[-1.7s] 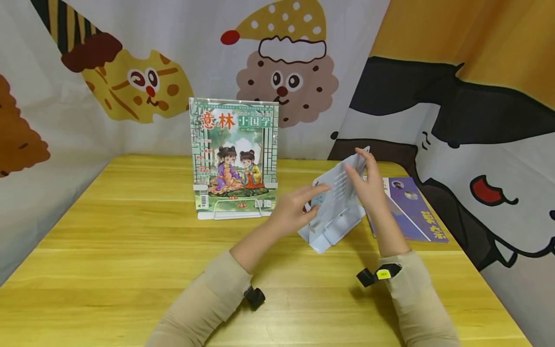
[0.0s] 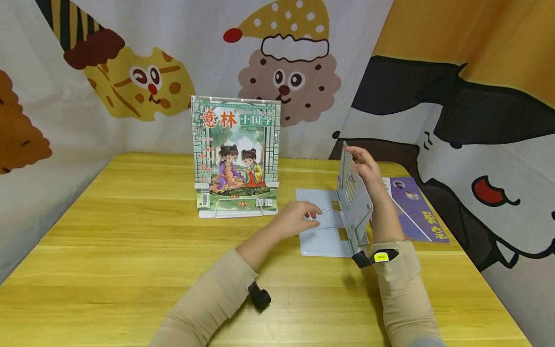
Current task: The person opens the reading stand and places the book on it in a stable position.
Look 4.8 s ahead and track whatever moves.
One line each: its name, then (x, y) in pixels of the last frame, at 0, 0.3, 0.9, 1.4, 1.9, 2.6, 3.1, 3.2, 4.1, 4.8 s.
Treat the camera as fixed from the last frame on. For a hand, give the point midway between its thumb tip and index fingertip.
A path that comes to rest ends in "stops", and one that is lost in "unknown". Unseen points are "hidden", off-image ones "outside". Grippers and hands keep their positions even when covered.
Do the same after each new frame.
light blue folding reading stand: (350, 202) (352, 203) (351, 203) (347, 203) (340, 207) (337, 205) (336, 206) (337, 205) (333, 206) (331, 203)
left hand: (323, 220) (317, 230) (316, 230) (315, 228) (315, 227) (323, 213) (341, 208) (342, 208) (313, 194) (303, 171)
right hand: (352, 157) (353, 156) (354, 156) (346, 157) (327, 162) (325, 151) (322, 151) (321, 151) (343, 155) (359, 167)

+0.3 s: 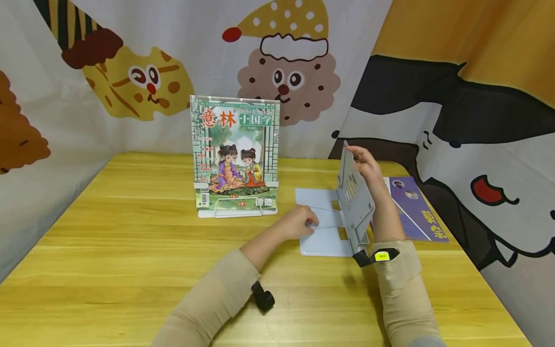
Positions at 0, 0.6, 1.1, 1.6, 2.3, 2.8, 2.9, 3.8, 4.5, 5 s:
light blue folding reading stand: (351, 202) (351, 203) (346, 203) (339, 206) (337, 204) (336, 205) (336, 205) (332, 205) (330, 203) (324, 190)
left hand: (317, 230) (316, 230) (315, 227) (315, 227) (323, 213) (340, 208) (341, 208) (313, 194) (303, 171) (301, 158)
right hand: (353, 156) (353, 156) (346, 157) (326, 162) (324, 151) (321, 151) (321, 151) (343, 155) (358, 167) (356, 160)

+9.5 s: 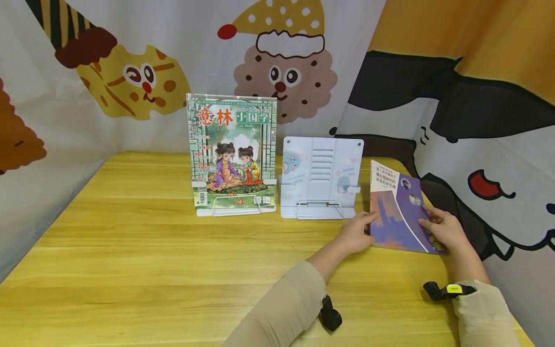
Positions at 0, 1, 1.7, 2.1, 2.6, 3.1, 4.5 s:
purple and white book: (402, 210) (404, 197) (378, 179) (359, 157) (347, 134) (335, 139) (321, 169)
left hand: (378, 226) (368, 210) (339, 176) (323, 145) (311, 123) (301, 128) (294, 153)
right hand: (424, 212) (440, 188) (417, 174) (397, 150) (383, 128) (369, 133) (352, 159)

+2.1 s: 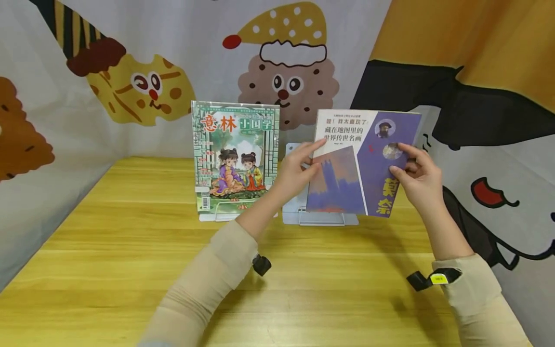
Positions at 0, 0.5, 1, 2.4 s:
purple and white book: (361, 163) (349, 141) (337, 145) (323, 175)
left hand: (325, 151) (312, 129) (303, 134) (296, 158)
right hand: (399, 157) (384, 135) (370, 140) (354, 165)

